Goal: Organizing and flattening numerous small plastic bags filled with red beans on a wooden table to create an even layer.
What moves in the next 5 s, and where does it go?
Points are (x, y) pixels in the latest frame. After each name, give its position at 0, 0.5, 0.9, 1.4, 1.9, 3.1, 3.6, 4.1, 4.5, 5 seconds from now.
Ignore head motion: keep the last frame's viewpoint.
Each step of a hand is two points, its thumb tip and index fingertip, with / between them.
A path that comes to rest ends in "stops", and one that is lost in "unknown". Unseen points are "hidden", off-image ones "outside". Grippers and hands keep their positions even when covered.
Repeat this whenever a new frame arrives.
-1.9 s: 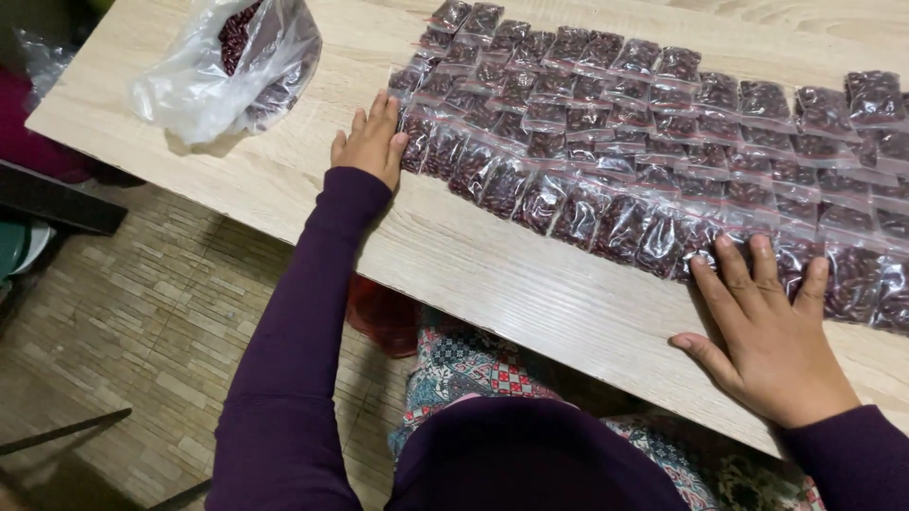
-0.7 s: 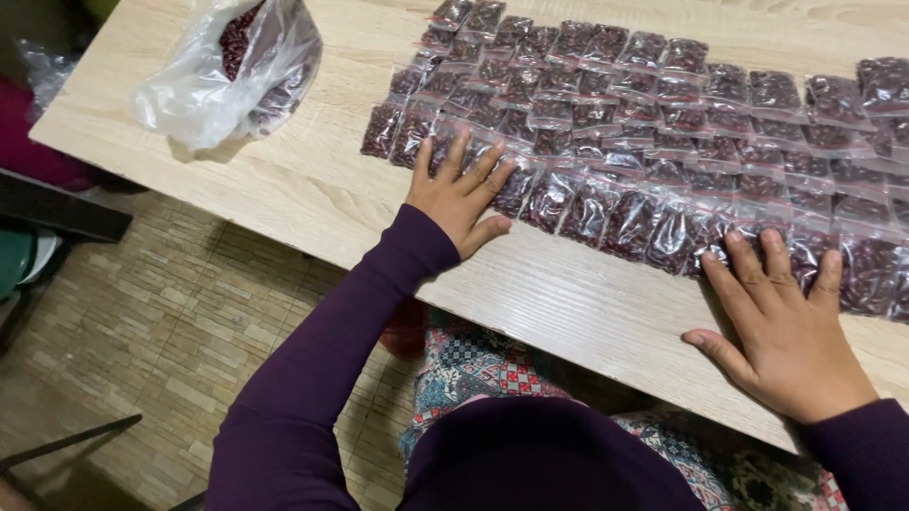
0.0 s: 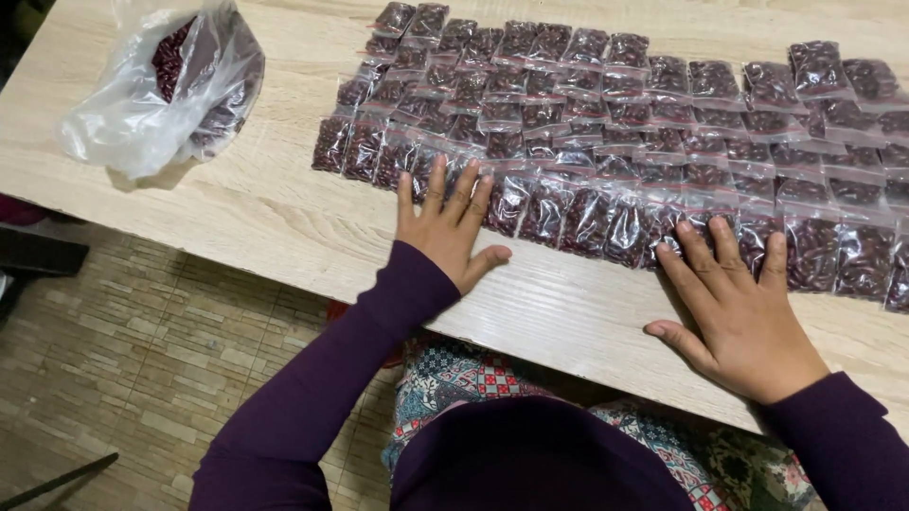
small zip bag of red beans: (869, 80) (869, 80) (869, 80) (869, 80) (869, 80) (869, 80) (869, 80) (850, 75) (847, 74) (871, 80)
left hand: (511, 254)/(488, 176) (568, 287)/(559, 195) (612, 317)/(618, 219) (636, 329)/(656, 234) (676, 341)/(682, 253) (721, 352)/(754, 276) (725, 393)/(780, 329) (711, 386)/(761, 326) (710, 393)/(749, 334) (723, 390)/(750, 330)
right hand: (652, 328)/(660, 245) (648, 327)/(660, 246) (653, 327)/(683, 236) (652, 312)/(696, 236) (688, 288)/(755, 225) (826, 283)/outside outside (847, 84)/(842, 57) (848, 87)/(846, 57) (901, 128)/outside

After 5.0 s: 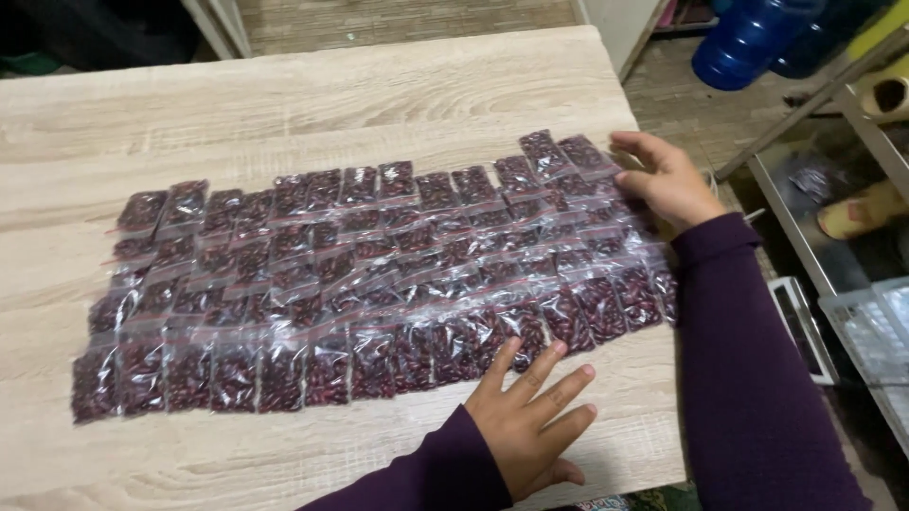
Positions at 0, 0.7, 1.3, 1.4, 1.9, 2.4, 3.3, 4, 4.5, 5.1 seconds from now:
left hand: (592, 484)/(587, 411) (589, 468)/(588, 398) (590, 465)/(588, 396) (589, 463)/(587, 395) (587, 452)/(584, 384) (588, 432)/(580, 384) (587, 439)/(579, 387) (588, 447)/(586, 402) (591, 463)/(597, 417) (72, 285)/(48, 285)
right hand: (617, 182)/(610, 137) (603, 173)/(602, 125) (575, 181)/(568, 135) (583, 182)/(570, 135) (555, 189)/(558, 135) (529, 189)/(515, 141) (515, 211)/(494, 177) (511, 206)/(504, 161) (511, 207)/(505, 163) (517, 210)/(507, 170)

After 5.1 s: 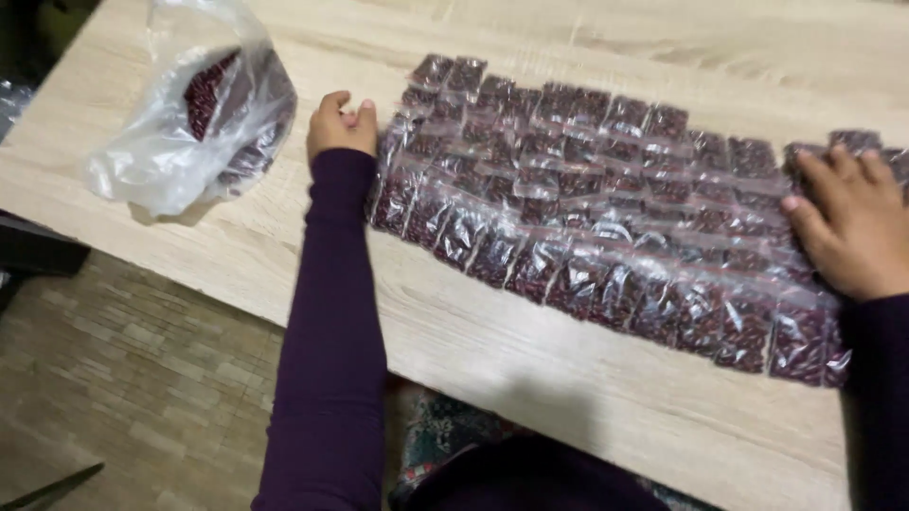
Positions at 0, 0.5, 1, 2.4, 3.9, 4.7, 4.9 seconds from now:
left hand: (367, 104)/(348, 97) (394, 98)/(379, 83) (450, 92)/(442, 67) (528, 140)/(518, 113) (557, 163)/(546, 116) (558, 168)/(546, 116) (559, 169)/(566, 119)
right hand: (791, 201)/(802, 153) (792, 199)/(805, 157) (789, 199)/(801, 155) (865, 158)/(884, 108) (650, 134)/(652, 96) (604, 131)/(616, 82) (617, 126)/(624, 78)

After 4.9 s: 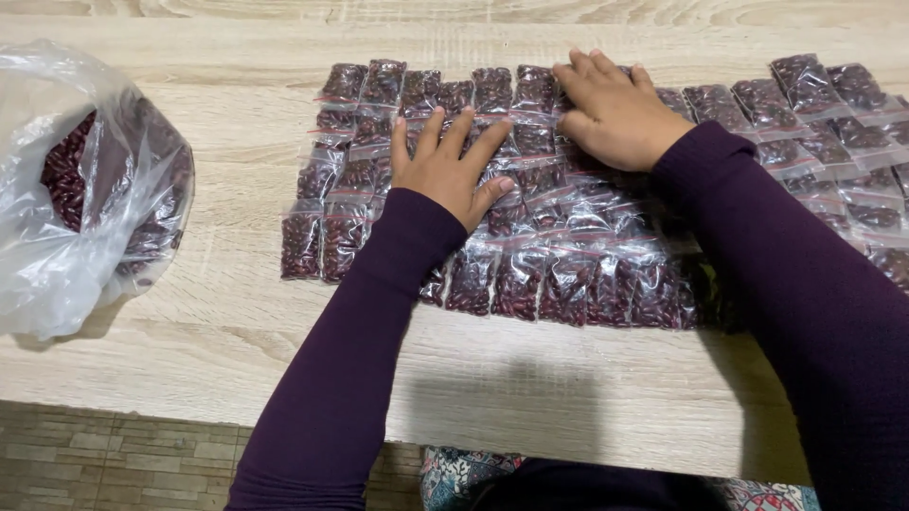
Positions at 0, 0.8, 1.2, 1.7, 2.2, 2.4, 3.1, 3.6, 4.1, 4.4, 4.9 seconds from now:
left hand: (512, 178)/(506, 120) (521, 191)/(512, 150) (519, 183)/(506, 128) (444, 160)/(429, 138) (443, 167)/(446, 143) (445, 169)/(444, 151) (411, 137)/(403, 105) (419, 122)/(381, 72) (476, 148)/(467, 112) (538, 203)/(534, 173) (532, 202)/(526, 199)
right hand: (562, 117)/(554, 61) (529, 126)/(505, 83) (530, 117)/(515, 73) (502, 155)/(477, 93) (459, 109)/(448, 71) (453, 111)/(448, 77) (559, 70)/(535, 12) (782, 178)/(795, 109) (751, 174)/(750, 156) (623, 200)/(638, 176) (660, 166)/(665, 170)

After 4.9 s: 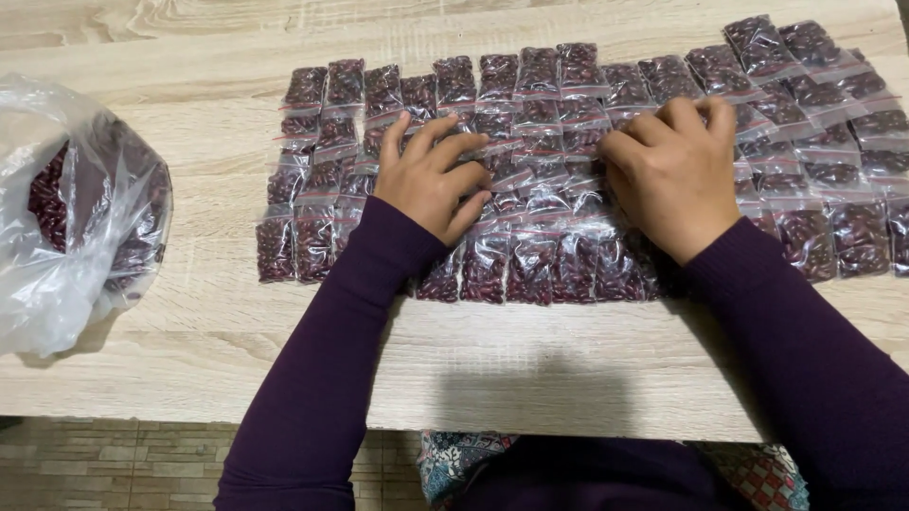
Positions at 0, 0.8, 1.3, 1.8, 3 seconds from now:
small zip bag of red beans: (758, 47) (758, 47) (758, 47) (758, 47) (810, 48)
right hand: (607, 145)/(611, 149) (547, 161)/(560, 155) (700, 85)/(708, 65) (652, 112)/(648, 55) (821, 29)/(808, 14)

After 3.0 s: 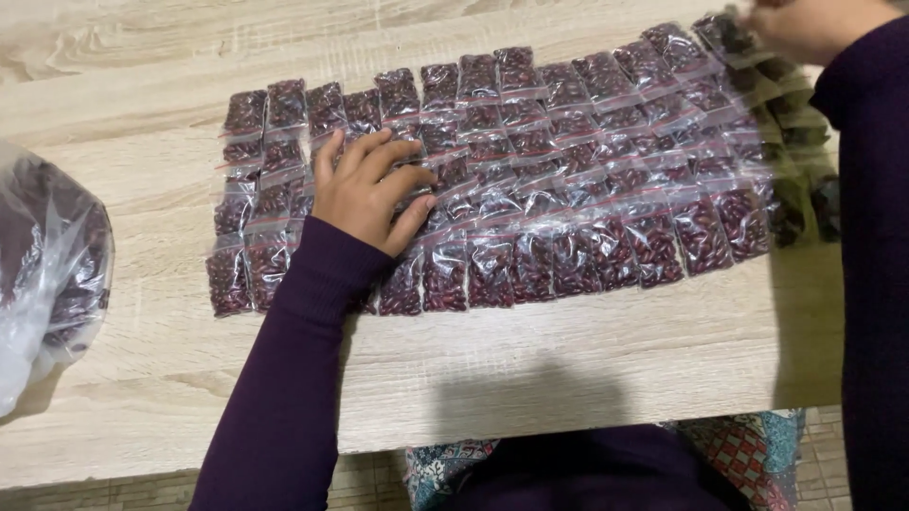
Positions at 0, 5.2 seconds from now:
small zip bag of red beans: (726, 38) (686, 53)
left hand: (432, 198)/(427, 186) (189, 139)/(197, 122)
right hand: (732, 20)/(721, 6) (810, 79)/(809, 59)

